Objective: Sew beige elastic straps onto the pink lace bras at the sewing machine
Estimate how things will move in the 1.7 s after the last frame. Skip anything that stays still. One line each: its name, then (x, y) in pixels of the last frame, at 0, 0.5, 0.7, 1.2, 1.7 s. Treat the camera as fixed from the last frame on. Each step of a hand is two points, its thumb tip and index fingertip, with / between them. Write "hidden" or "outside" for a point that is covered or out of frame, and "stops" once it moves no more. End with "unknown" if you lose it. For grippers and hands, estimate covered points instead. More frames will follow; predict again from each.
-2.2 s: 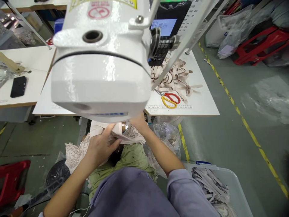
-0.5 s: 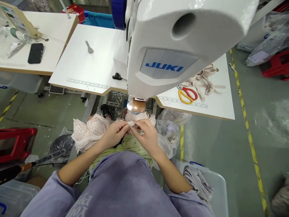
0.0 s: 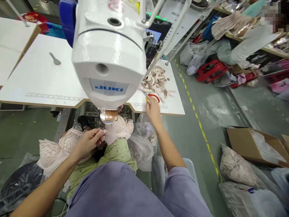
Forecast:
pink lace bra with beige straps: (115, 129) (109, 133) (110, 133) (107, 134) (107, 133)
red and yellow scissors: (151, 96) (142, 134) (125, 146) (125, 145) (119, 145)
left hand: (105, 130)/(102, 140) (101, 130)/(103, 137) (103, 132)/(103, 140) (99, 136)/(98, 143) (100, 134)/(98, 143)
right hand: (145, 105)/(143, 101) (140, 136)/(140, 128) (124, 153)/(123, 143) (124, 150)/(122, 142) (118, 151)/(115, 141)

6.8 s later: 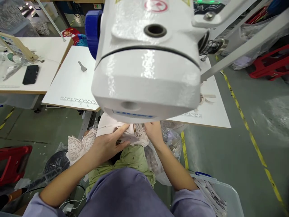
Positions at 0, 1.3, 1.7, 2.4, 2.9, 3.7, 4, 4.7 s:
pink lace bra with beige straps: (126, 131) (135, 137) (129, 141) (131, 141) (129, 143) stops
left hand: (127, 141)/(127, 124) (128, 162)/(141, 151) (122, 163)/(116, 169) unknown
right hand: (142, 113)/(141, 110) (132, 158)/(129, 158) (132, 164)/(131, 167) (126, 170)/(128, 174) (128, 175)/(126, 181) (122, 180)/(120, 180) stops

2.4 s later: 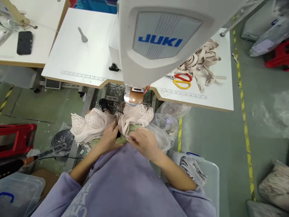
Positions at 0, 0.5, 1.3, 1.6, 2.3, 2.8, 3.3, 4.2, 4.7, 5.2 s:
pink lace bra with beige straps: (132, 119) (131, 120) (130, 120) (129, 120) (130, 120) (130, 119) (130, 119) (170, 130) (138, 113) (137, 111)
pink lace bra: (89, 123) (89, 123) (89, 123) (89, 123) (89, 123) (89, 123) (89, 123) (89, 123) (89, 123) (79, 132)
right hand: (128, 137)/(129, 141) (130, 141)/(128, 145) (125, 144)/(123, 144) (125, 143)/(123, 144) (124, 145)/(122, 145) (123, 145)/(123, 145) (125, 145)/(123, 146) (242, 140)/(228, 138) (139, 119)/(145, 107) (125, 121)/(135, 110)

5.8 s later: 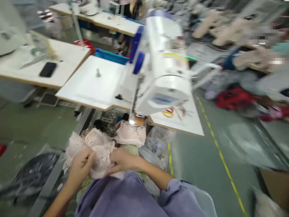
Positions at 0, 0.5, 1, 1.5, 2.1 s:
pink lace bra: (98, 154) (156, 157) (148, 147) (145, 146) (151, 138)
beige elastic strap: hidden hidden (189, 101) (156, 128) (159, 123)
left hand: (99, 153)/(98, 159) (148, 139)/(142, 146) (143, 136)/(142, 133) (151, 149)/(149, 147) (152, 133)/(156, 130)
right hand: (106, 175)/(115, 165) (172, 111)/(172, 114) (197, 93)/(191, 99) (158, 126)/(157, 126) (160, 121)/(156, 122)

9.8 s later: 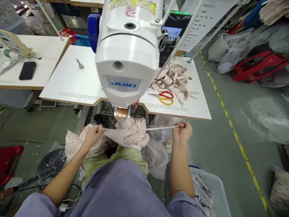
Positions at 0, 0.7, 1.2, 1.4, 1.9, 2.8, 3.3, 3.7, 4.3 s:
pink lace bra: (127, 135) (125, 134) (124, 133) (125, 134) (122, 134) (123, 133) (122, 131) (123, 130) (121, 137)
beige elastic strap: hidden (118, 138) (120, 138) (121, 139) (117, 136) (116, 140) (114, 139) (116, 135) (120, 132)
left hand: (105, 130)/(104, 132) (117, 140)/(118, 138) (117, 139)/(116, 143) (117, 141)/(115, 144) (113, 139)/(114, 139) (115, 139)/(113, 141) (115, 136)/(116, 138) (115, 134)/(116, 136) (115, 135)/(117, 134)

